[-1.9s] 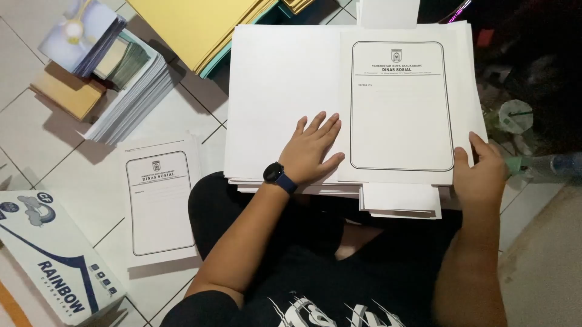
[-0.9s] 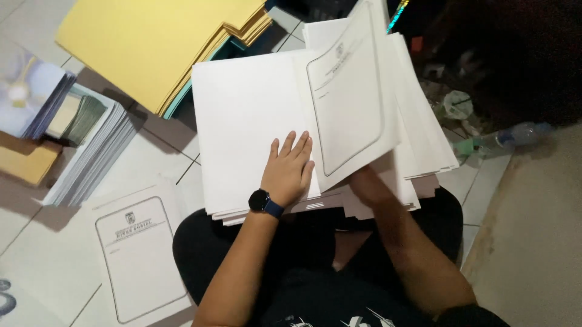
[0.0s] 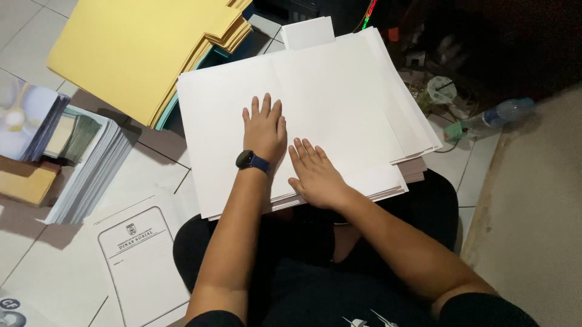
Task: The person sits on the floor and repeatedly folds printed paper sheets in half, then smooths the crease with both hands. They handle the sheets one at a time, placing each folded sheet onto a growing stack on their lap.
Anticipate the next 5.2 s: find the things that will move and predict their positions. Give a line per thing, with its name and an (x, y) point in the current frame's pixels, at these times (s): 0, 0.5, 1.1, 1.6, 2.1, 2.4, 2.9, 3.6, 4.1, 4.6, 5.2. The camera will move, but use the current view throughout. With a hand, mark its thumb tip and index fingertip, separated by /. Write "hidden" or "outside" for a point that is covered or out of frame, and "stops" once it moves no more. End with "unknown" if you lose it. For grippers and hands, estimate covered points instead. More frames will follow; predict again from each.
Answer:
left hand: (284, 118)/(280, 102) (266, 125)/(263, 101) (280, 119)/(268, 100) (292, 123)/(271, 102) (299, 129)/(284, 101) (295, 123)/(281, 99) (293, 124)/(280, 100) (274, 127)/(264, 102) (294, 129)/(289, 106) (296, 130)/(292, 108) (303, 139)/(289, 116)
right hand: (290, 179)/(291, 150) (269, 98)/(269, 72) (315, 132)/(325, 108) (378, 141)/(390, 116) (355, 74)/(364, 50) (355, 70)/(360, 46) (373, 130)/(386, 100) (268, 89)/(264, 67) (363, 97)/(374, 69) (384, 103)/(398, 97) (385, 108)/(399, 103)

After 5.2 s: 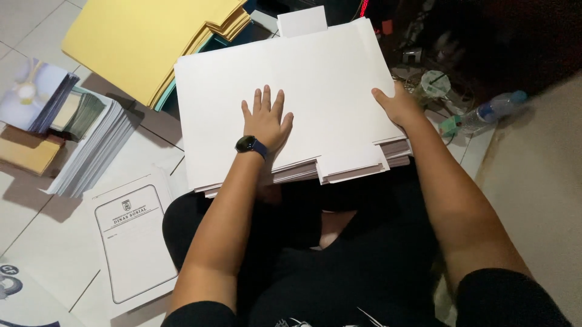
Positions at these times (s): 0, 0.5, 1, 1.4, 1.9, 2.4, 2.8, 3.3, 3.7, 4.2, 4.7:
cream-white Dinas Sosial folder sheet: (286, 104) (283, 104) (285, 106) (283, 105) (283, 104) (283, 103) (282, 102) (295, 105) (271, 112) stops
white Dinas Sosial folder sheet: (135, 244) (135, 244) (135, 244) (135, 244) (135, 244) (135, 244) (135, 244) (135, 244) (138, 236) (135, 235) (102, 233)
left hand: (292, 114)/(282, 93) (286, 109)/(279, 90) (282, 57)/(272, 40) (283, 53)/(271, 37) (282, 55)/(269, 39) (282, 55)/(269, 39) (293, 90)/(284, 72) (236, 202)/(244, 185) (146, 257)/(124, 264) (132, 266)/(106, 282) (49, 305)/(56, 295)
right hand: (374, 89)/(390, 87) (375, 87)/(391, 87) (378, 83)/(390, 88) (379, 83)/(391, 86) (380, 83)/(391, 88) (379, 82)/(390, 87) (375, 81)/(398, 82) (368, 101)/(382, 86) (179, 259)/(165, 237) (175, 272)/(171, 263) (159, 285)/(140, 257)

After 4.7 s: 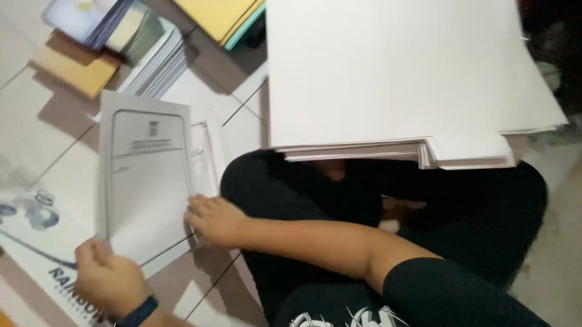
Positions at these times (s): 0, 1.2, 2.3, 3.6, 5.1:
white Dinas Sosial folder sheet: (149, 182) (451, 61) (446, 61) (452, 61) (446, 59)
left hand: (96, 251)/(104, 242) (385, 72)/(382, 52) (382, 73)/(379, 52) (389, 78)/(383, 54) (387, 85)/(381, 56)
right hand: (202, 245)/(185, 213) (510, 90)/(523, 64) (510, 87)/(519, 64) (518, 88)/(517, 68) (514, 93)/(519, 76)

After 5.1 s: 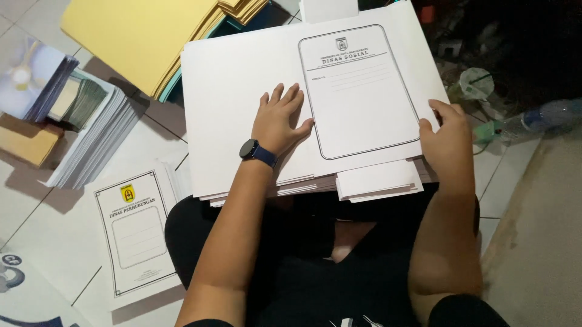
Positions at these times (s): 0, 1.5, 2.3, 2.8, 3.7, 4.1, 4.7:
white Dinas Sosial folder sheet: (361, 93) (290, 116) (310, 108) stops
left hand: (312, 123)/(303, 95) (285, 111)/(287, 85) (314, 85)/(304, 63) (312, 83)/(306, 62) (305, 87)/(305, 62) stops
right hand: (426, 119)/(431, 102) (308, 155)/(303, 140) (298, 163)/(304, 139) (373, 133)/(392, 107) (379, 53)/(389, 26) (386, 137)/(377, 101) (408, 158)/(412, 185)

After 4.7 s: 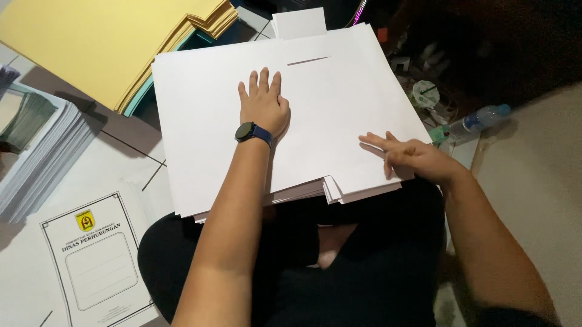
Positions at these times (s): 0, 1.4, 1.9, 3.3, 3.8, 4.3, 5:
left hand: (279, 99)/(278, 75) (273, 100)/(276, 79) (274, 97)/(271, 75) (277, 95)/(270, 73) (277, 94)/(269, 72) (280, 95)/(270, 73) (291, 96)/(289, 73)
right hand: (383, 156)/(387, 181) (285, 62)/(295, 35) (283, 59)/(287, 36) (322, 115)/(339, 79) (315, 66)/(320, 38) (377, 109)/(395, 91) (382, 111)/(402, 89)

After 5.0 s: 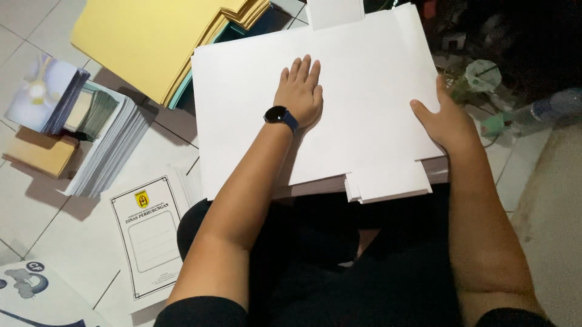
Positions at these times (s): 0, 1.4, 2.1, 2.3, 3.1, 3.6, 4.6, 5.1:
white Dinas Sosial folder sheet: (315, 104) (309, 107) (307, 108) (308, 112) (307, 114) (307, 108) (291, 126) (291, 126)
left hand: (318, 86)/(317, 62) (370, 186)/(346, 126) (360, 180)/(330, 135) (359, 180)/(331, 133) (357, 164)/(314, 131) (317, 79)/(304, 68) (191, 224)/(195, 222) (160, 279)/(128, 292)
right hand: (414, 100)/(442, 75) (380, 177)/(393, 125) (374, 117)/(390, 82) (343, 88)/(360, 44) (371, 83)/(391, 58) (394, 133)/(422, 107) (284, 212)/(292, 187) (206, 277)/(204, 262)

